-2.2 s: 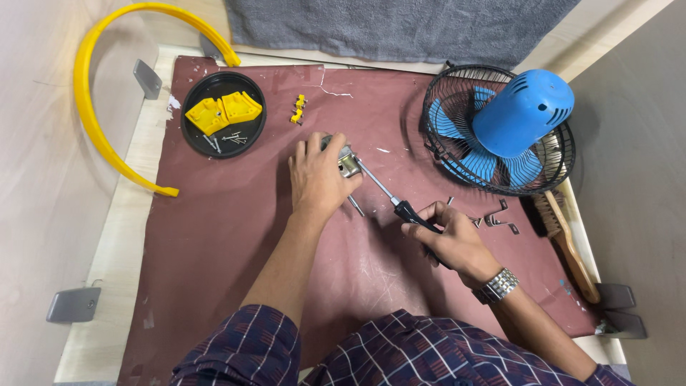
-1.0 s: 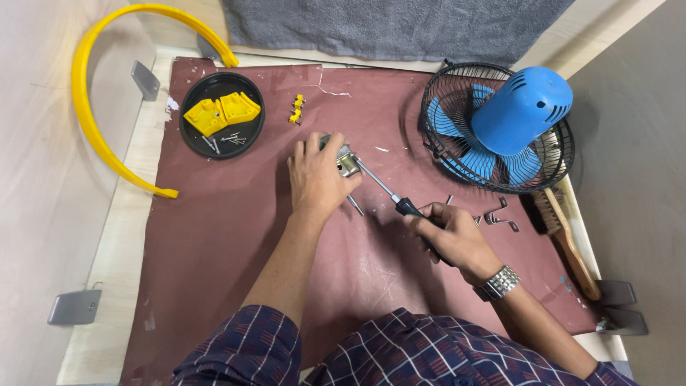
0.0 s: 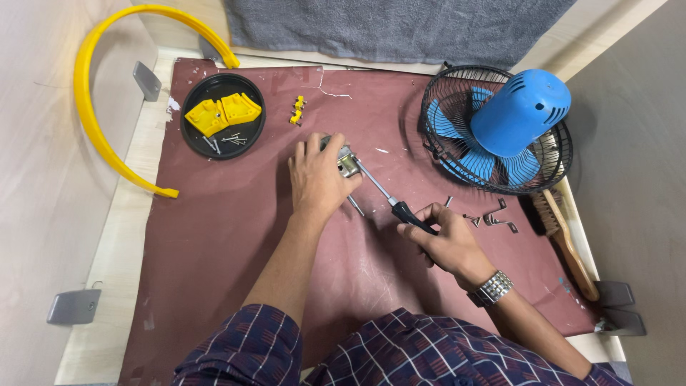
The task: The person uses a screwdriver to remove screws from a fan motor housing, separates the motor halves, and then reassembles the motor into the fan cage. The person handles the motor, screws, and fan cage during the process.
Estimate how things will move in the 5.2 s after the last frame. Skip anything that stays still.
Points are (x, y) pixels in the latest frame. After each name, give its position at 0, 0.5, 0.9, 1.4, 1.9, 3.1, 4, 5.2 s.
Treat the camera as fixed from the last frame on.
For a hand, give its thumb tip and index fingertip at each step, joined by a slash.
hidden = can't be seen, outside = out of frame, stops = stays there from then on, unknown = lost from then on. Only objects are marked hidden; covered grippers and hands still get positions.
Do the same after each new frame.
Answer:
right hand: (404, 230)/(414, 230) (404, 223)/(416, 229) (406, 222)/(416, 227) (407, 219)/(414, 229) (408, 217)/(407, 233) (406, 220)/(410, 228) stops

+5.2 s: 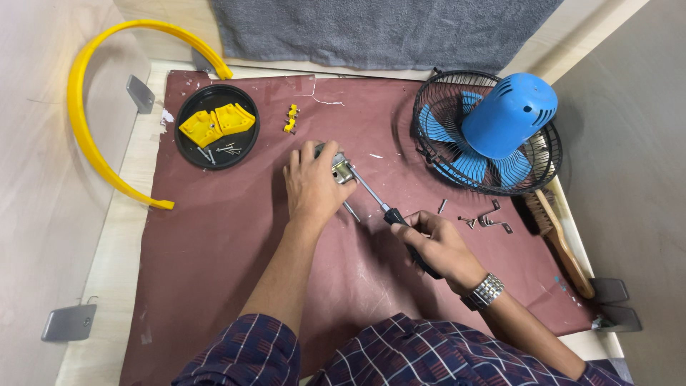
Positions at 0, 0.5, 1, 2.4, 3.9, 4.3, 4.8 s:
metal fan motor: (338, 167) (337, 167) (337, 167) (337, 166) (330, 167) (320, 171) (329, 170)
left hand: (351, 182)/(338, 151) (350, 181)/(338, 150) (350, 182)/(337, 151) (350, 180)/(338, 152) (343, 192)/(312, 141) (332, 199)/(300, 161) (343, 191)/(314, 161)
right hand: (397, 229)/(403, 236) (395, 232)/(405, 237) (394, 229)/(406, 237) (405, 220)/(403, 232) (410, 226)/(409, 232) (406, 227)/(418, 212) (402, 230)/(417, 214)

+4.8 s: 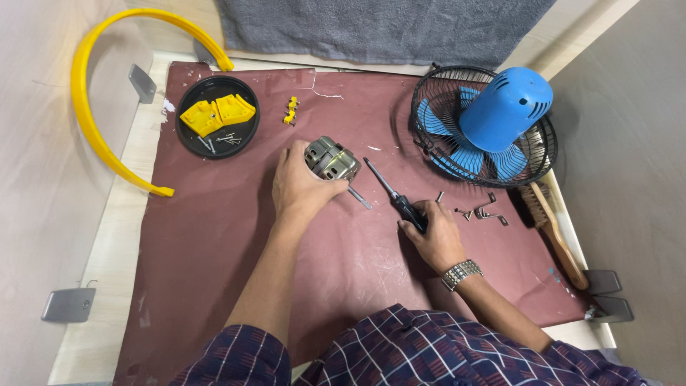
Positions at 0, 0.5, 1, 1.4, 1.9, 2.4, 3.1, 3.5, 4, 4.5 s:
long silver screw: (439, 196) (439, 196) (435, 201) (424, 193) (391, 211) stops
left hand: (344, 183)/(315, 153) (348, 184)/(320, 146) (349, 191)/(316, 146) (343, 195)/(312, 164) (391, 210)/(395, 205) (383, 209)/(388, 204) stops
right hand: (402, 223)/(417, 208) (453, 211)/(443, 194) (441, 207)/(441, 200) (428, 197)/(424, 200) (403, 213)/(395, 222) (400, 218)/(395, 208) (399, 220)/(395, 208) (399, 216)/(393, 223) (402, 207)/(393, 226) (396, 216)/(391, 214)

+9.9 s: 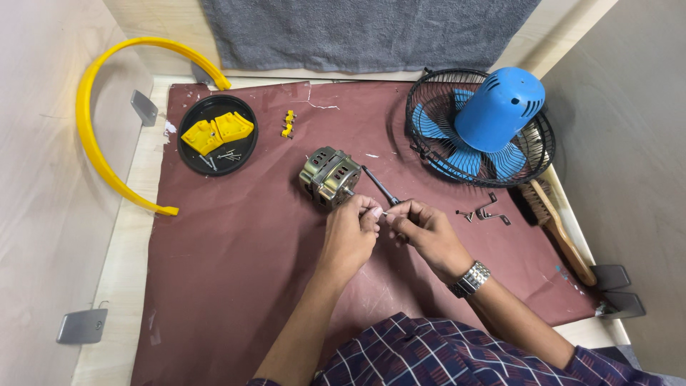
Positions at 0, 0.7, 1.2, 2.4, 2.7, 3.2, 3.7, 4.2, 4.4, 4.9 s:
long silver screw: (384, 213) (384, 210) (384, 206) (358, 167) stops
left hand: (375, 211)/(376, 209) (374, 208)/(376, 206) (369, 203)/(372, 202) (328, 141)/(326, 138) (335, 150)/(333, 151) (339, 152)/(334, 149) (343, 151)/(334, 148) (344, 162)/(336, 170) (367, 185)/(338, 150) (358, 184)/(336, 153)
right hand: (392, 218)/(385, 218) (394, 214)/(387, 221) (394, 213)/(388, 215) (363, 169)/(362, 167) (363, 170)/(365, 167) (361, 167)/(362, 163) (359, 167)/(366, 165) (361, 169)/(367, 165) (363, 168)/(368, 163) (377, 173)/(374, 164)

